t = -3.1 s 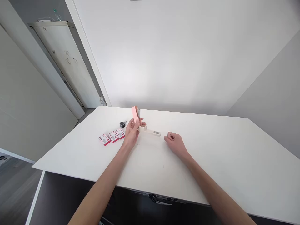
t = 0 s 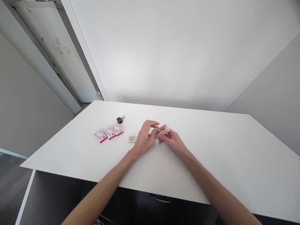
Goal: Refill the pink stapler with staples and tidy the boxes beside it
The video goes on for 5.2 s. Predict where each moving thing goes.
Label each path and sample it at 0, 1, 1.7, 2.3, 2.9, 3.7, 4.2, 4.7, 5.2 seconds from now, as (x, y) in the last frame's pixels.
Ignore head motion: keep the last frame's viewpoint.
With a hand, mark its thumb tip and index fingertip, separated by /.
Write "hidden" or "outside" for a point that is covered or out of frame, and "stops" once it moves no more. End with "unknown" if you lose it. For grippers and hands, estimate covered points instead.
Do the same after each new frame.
pink stapler: (158, 133) (160, 130) (159, 131) (160, 131) (161, 131) (175, 135) stops
red and white staple box: (118, 129) (118, 129) (118, 129) (118, 129) (126, 128) (136, 126) (149, 137) (155, 133) (156, 133)
left hand: (156, 129)/(159, 126) (150, 127)/(152, 123) (144, 126)/(144, 121) (133, 128)/(131, 120) (128, 130)/(132, 121) (134, 119)/(130, 116) (151, 125)/(148, 121) (153, 127)/(151, 123) (156, 128)/(157, 130)
right hand: (158, 134)/(159, 138) (165, 128)/(164, 129) (169, 127)/(171, 124) (173, 127)/(173, 126) (174, 128)/(174, 127) (179, 127)/(177, 126) (152, 147)/(154, 128) (155, 143)/(158, 128) (155, 143)/(159, 127)

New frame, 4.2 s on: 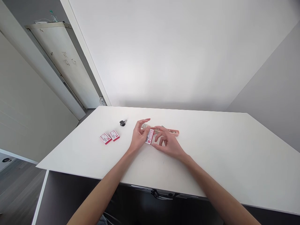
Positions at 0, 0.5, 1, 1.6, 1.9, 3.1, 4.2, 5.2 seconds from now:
red and white staple box: (150, 136) (156, 133) (156, 132) (155, 136) (156, 136) (162, 129) (156, 130) (132, 125)
left hand: (151, 126)/(149, 122) (153, 127)/(151, 124) (156, 129)/(158, 130) (156, 129)/(158, 131) (158, 130)/(160, 132) (155, 127)/(158, 131) (153, 126)/(157, 126) (129, 120)/(130, 119)
right hand: (153, 145)/(154, 129) (156, 142)/(158, 128) (155, 142)/(158, 127) (155, 144)/(157, 132) (158, 135)/(159, 134) (167, 127)/(168, 126) (161, 131)/(157, 130) (158, 137)/(158, 142)

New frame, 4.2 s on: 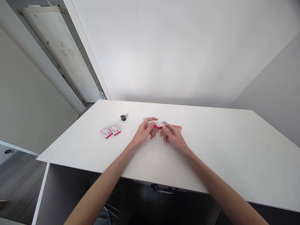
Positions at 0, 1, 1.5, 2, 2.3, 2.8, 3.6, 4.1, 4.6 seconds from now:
pink stapler: (170, 126) (170, 126) (170, 126) (170, 126) (170, 126) (161, 126) (161, 126) (160, 130) (160, 131)
red and white staple box: (158, 125) (133, 120) (131, 120) (127, 123) (125, 124) (122, 127) stops
left hand: (155, 121)/(158, 121) (130, 114)/(130, 113) (134, 125)/(138, 120) (125, 126)/(129, 117) (128, 120)/(129, 114) (148, 123)/(149, 120) (153, 130)/(154, 126) (155, 132)/(156, 128) (155, 132)/(157, 128)
right hand: (163, 126)/(158, 125) (159, 132)/(160, 137) (160, 133)/(161, 138) (161, 133)/(162, 139) (164, 132)/(164, 135) (164, 135)/(165, 134) (170, 127)/(168, 126) stops

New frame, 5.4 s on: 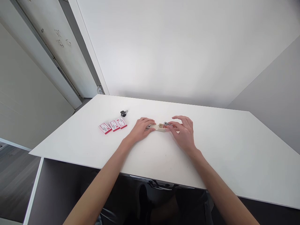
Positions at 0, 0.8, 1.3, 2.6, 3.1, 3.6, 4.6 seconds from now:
red and white staple box: (122, 123) (122, 123) (122, 123) (122, 123) (122, 123) (122, 123) (131, 125)
red and white staple box: (114, 125) (114, 125) (114, 125) (114, 125) (114, 125) (114, 125) (125, 126)
red and white staple box: (105, 128) (105, 128) (105, 128) (105, 128) (105, 128) (105, 128) (120, 128)
left hand: (155, 129)/(157, 125) (155, 129)/(156, 125) (163, 136)/(161, 127) (159, 138)/(165, 123) (156, 132)/(158, 115) (150, 125)/(149, 116) (131, 130)/(126, 119)
right hand: (169, 125)/(168, 125) (175, 119)/(175, 116) (166, 126)/(167, 121) (161, 132)/(157, 129) (164, 130)/(165, 118) (162, 132)/(167, 115) (168, 124)/(167, 118)

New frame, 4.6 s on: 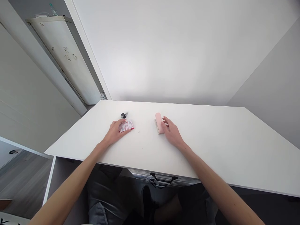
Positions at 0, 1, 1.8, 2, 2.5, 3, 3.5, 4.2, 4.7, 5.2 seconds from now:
pink stapler: (159, 123) (165, 131) stops
red and white staple box: (130, 125) (155, 132) (156, 133) (159, 137) stops
red and white staple box: (124, 126) (149, 131) (149, 133) (149, 133) (152, 132) (160, 135) stops
red and white staple box: (120, 128) (145, 133) (145, 134) (144, 134) (145, 132) (150, 130) (157, 131) stops
black-headed keys: (124, 115) (124, 115) (124, 115) (124, 115) (124, 115) (124, 115) (124, 115) (124, 115) (123, 114) (151, 121)
left hand: (130, 129)/(126, 121) (156, 140)/(156, 125) (156, 141)/(156, 125) (154, 143)/(153, 126) (154, 140)/(152, 122) (160, 140)/(158, 118) (159, 135)/(158, 120) (141, 122)/(140, 116) (126, 115)/(124, 111) (153, 124)/(151, 119)
right hand: (163, 122)/(163, 117) (168, 120)/(167, 126) stops

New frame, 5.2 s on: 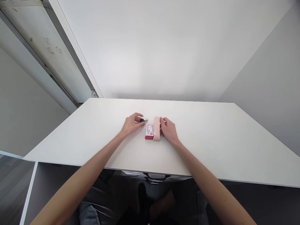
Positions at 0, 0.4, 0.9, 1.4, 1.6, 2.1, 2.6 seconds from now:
pink stapler: (157, 129) (157, 128) (157, 128) (164, 128) (178, 127) (216, 126) (219, 127)
red and white staple box: (149, 139) (149, 139) (149, 139) (158, 140) (174, 138) (193, 136) (207, 135)
red and white staple box: (149, 137) (149, 137) (149, 137) (159, 138) (175, 136) (195, 135) (209, 134)
red and white staple box: (150, 130) (150, 130) (150, 130) (159, 131) (174, 129) (213, 130) (212, 130)
black-headed keys: (142, 121) (146, 123) (150, 123) (158, 122) (172, 121) (189, 122) (205, 122)
left hand: (145, 123)/(143, 118) (145, 116)/(145, 118) (146, 115)/(148, 118) (154, 117)/(160, 119) (168, 116)/(174, 118) (206, 115)/(209, 116) (159, 108)/(162, 109)
right hand: (160, 117)/(160, 125) (160, 117)/(160, 124) (160, 117)/(160, 124) (191, 123)/(190, 126) (222, 126)/(222, 128) (233, 125)/(231, 125) (240, 128)/(239, 129)

